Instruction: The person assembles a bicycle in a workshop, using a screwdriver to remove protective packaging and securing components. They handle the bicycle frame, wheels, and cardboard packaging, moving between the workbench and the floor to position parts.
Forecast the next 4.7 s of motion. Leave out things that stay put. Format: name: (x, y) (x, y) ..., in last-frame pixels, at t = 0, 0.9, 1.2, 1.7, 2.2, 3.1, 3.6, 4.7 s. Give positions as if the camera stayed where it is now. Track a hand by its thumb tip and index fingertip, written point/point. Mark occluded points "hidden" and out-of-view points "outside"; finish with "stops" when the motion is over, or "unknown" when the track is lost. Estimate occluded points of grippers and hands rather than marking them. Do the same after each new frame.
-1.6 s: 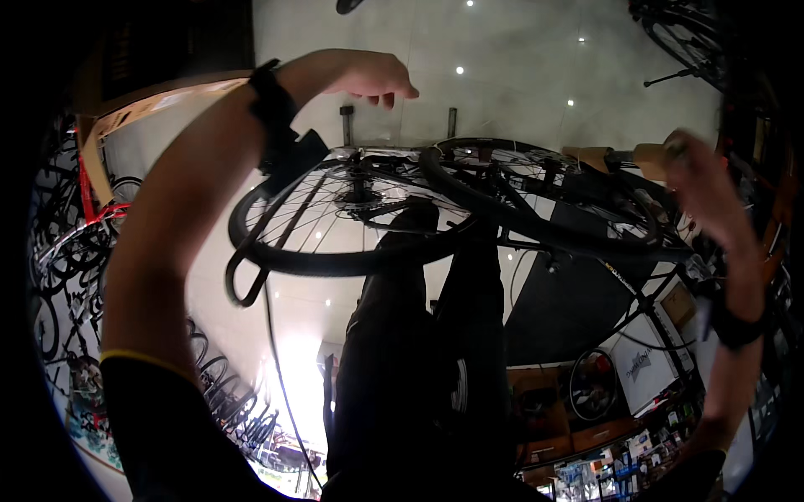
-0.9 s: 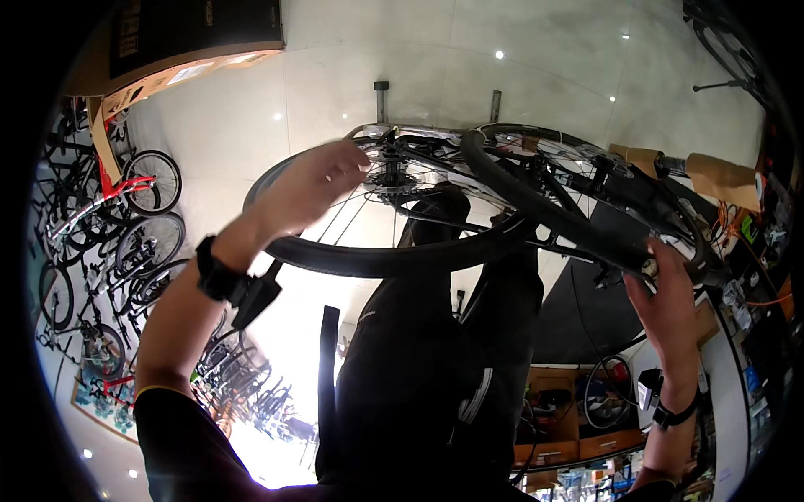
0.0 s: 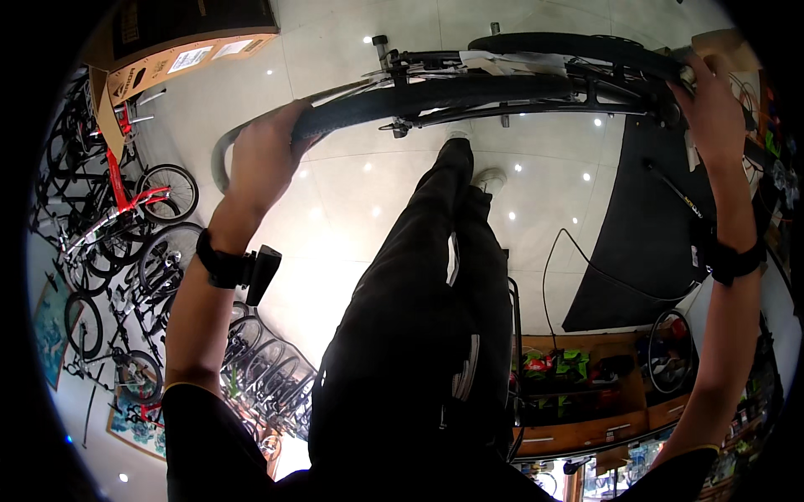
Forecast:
screwdriver with white and green handle: (687, 75) (700, 150) (695, 149) (702, 149) (728, 122) (588, 374) (418, 407) (305, 368)
black bicycle: (502, 88) (510, 100) (522, 98) (559, 100) (563, 101) (555, 84) (539, 65) (537, 117)
left hand: (311, 134)/(306, 112) (329, 184)/(320, 146) (371, 157)/(361, 123) outside (515, 49)/(505, 48) (264, 144)/(277, 145) (283, 95)/(274, 111) (363, 220)/(363, 230)
right hand: (680, 80)/(689, 62) (686, 147)/(698, 127) (683, 146)/(694, 122) (697, 158)/(697, 122) (719, 127)/(713, 113) (582, 370)/(590, 366) (413, 402)/(418, 402) (303, 364)/(305, 364)

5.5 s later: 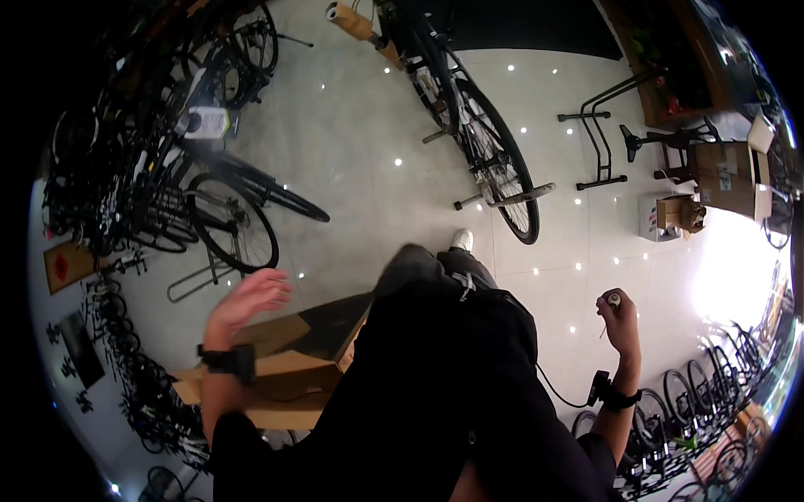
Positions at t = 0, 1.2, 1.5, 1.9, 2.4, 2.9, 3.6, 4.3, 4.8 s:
screwdriver with white and green handle: (613, 301) (457, 181) (447, 173) (445, 153) (441, 148) stops
left hand: (278, 285)/(285, 270) (445, 128)/(446, 127) (447, 131)/(449, 129) stops
right hand: (601, 297)/(604, 302) (455, 185)/(458, 188) (445, 174)/(447, 176) (443, 154)/(442, 154) (438, 148)/(442, 145) stops

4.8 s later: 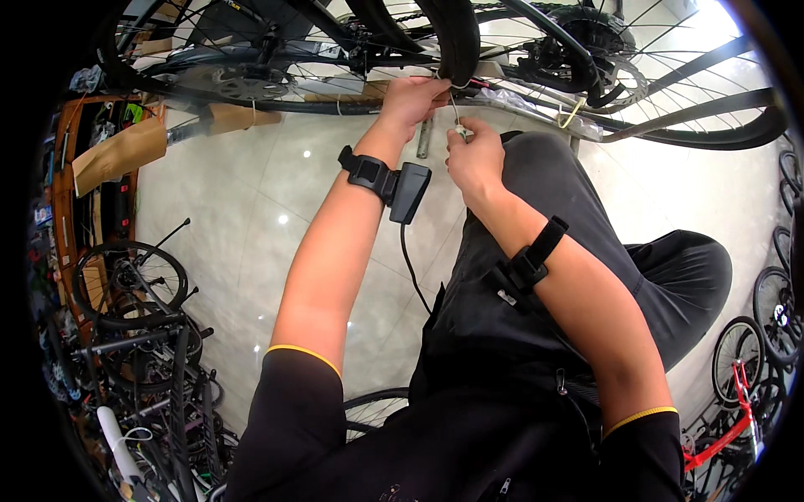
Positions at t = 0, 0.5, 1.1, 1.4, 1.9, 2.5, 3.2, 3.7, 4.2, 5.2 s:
screwdriver with white and green handle: (460, 129) (477, 137) (489, 139) (484, 138) (476, 137) (470, 135) (470, 139) (470, 120) (473, 123) (479, 155)
cream zip tie: (457, 87) (449, 90) (457, 95) (455, 94) (450, 94) (445, 96) (442, 100) (441, 101) (450, 100) (453, 108)
left hand: (445, 82)/(450, 88) (455, 92)/(453, 98) (463, 97)/(464, 102) (461, 95)/(463, 106) (444, 87)/(442, 99) (429, 86)/(432, 92) (431, 87)/(433, 91) (420, 100)/(423, 89) (447, 94)/(443, 92) (446, 112)/(452, 115)
right hand: (452, 134)/(459, 127) (471, 141)/(475, 130) (484, 144)/(488, 133) unknown

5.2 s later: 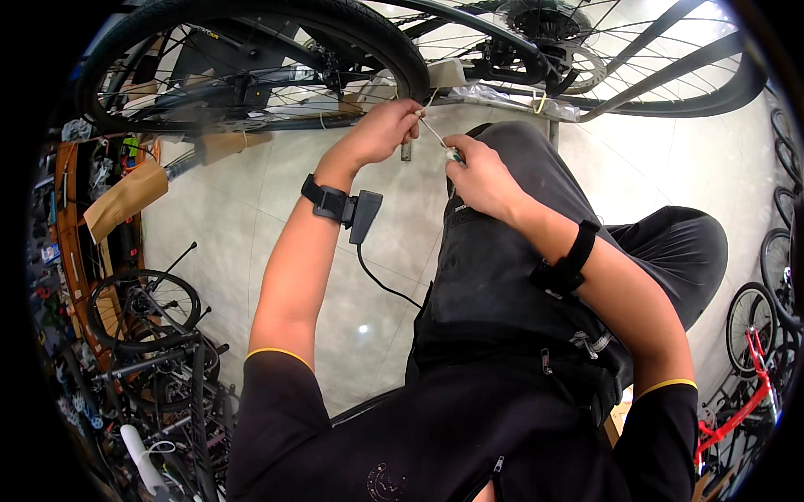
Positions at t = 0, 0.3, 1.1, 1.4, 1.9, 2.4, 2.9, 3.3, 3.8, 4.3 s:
screwdriver with white and green handle: (451, 153) (453, 155) (450, 135) (445, 127) (438, 126) (438, 128) (454, 150) (475, 125) (435, 145) (463, 160)
cream zip tie: (422, 112) (424, 110) (413, 115) (410, 112) (396, 102) (395, 107) (420, 129) (431, 124) (430, 126) (418, 127)
left hand: (416, 117)/(423, 119) (418, 115)/(426, 117) (403, 110)/(397, 108) (395, 106)/(378, 111) (364, 90)/(360, 108) (376, 109)/(368, 115) (402, 120)/(414, 119) (424, 123)/(433, 122) (420, 136)/(418, 134) (413, 145)/(418, 143)
right hand: (453, 164)/(449, 145) (454, 162)/(451, 142) (451, 143)/(439, 125) (447, 139)/(433, 122) (441, 134)/(430, 118) (439, 134)/(426, 116) (457, 160)/(443, 142) (465, 135)/(475, 107) (436, 157)/(439, 141) (465, 172)/(462, 153)

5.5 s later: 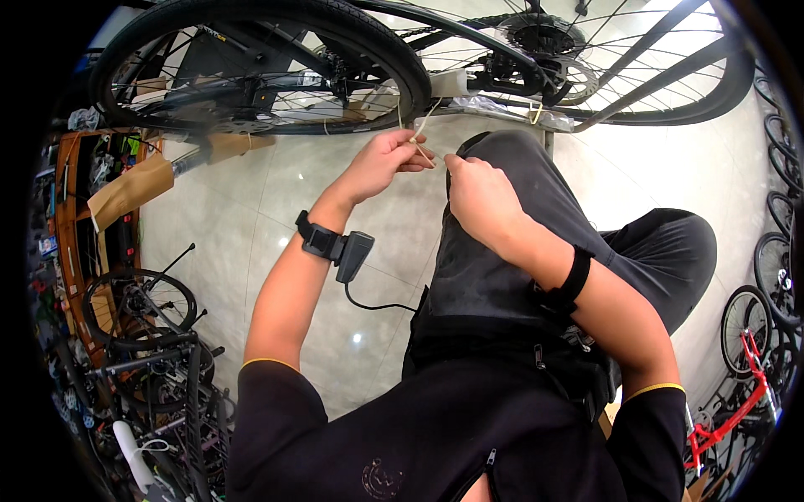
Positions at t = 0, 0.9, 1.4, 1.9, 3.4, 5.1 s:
screwdriver with white and green handle: (450, 163) (460, 165) (592, 168) (564, 184) hidden hidden
cream zip tie: (416, 141) hidden hidden (539, 185) hidden hidden
black bicycle: (392, 58) (392, 58) (392, 58) (392, 58) (392, 58) (311, 72)
left hand: (419, 142)/(428, 143) (321, 245)/(311, 251) (443, 155)/(441, 153) (480, 162)/(483, 158) (680, 151)/(654, 158) outside
right hand: (460, 184)/(456, 174) (474, 172)/(459, 159) (597, 179)/(588, 172) (546, 202)/(551, 209) unknown

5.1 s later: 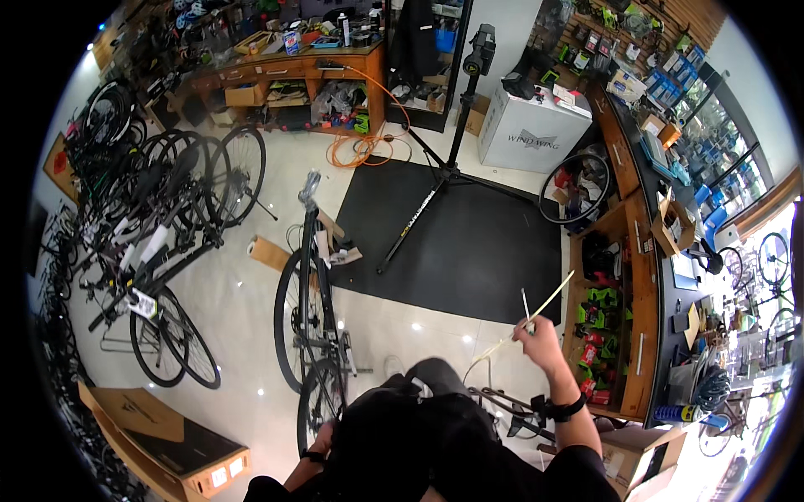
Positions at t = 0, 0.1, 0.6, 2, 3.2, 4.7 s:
screwdriver with white and green handle: (529, 325) (535, 270) (544, 41) (439, 153) (317, 143) (334, 150)
cream zip tie: (521, 326) (528, 272) (531, 36) hidden hidden hidden
black bicycle: (322, 345) (320, 341) (321, 317) (308, 327) (308, 327) (294, 304)
clear plastic wrap: (310, 187) (310, 187) (310, 187) (310, 187) (310, 187) (324, 168)
left hand: (341, 427)/(339, 427) (337, 399)/(336, 402) (363, 323)/(369, 328) (320, 269)/(318, 271) (325, 200)/(324, 211) (315, 193)/(307, 201)
right hand: (517, 328)/(517, 331) (524, 274)/(524, 278) (535, 44)/(543, 49) (435, 159)/(441, 160) (320, 142)/(317, 144) (335, 152)/(334, 151)

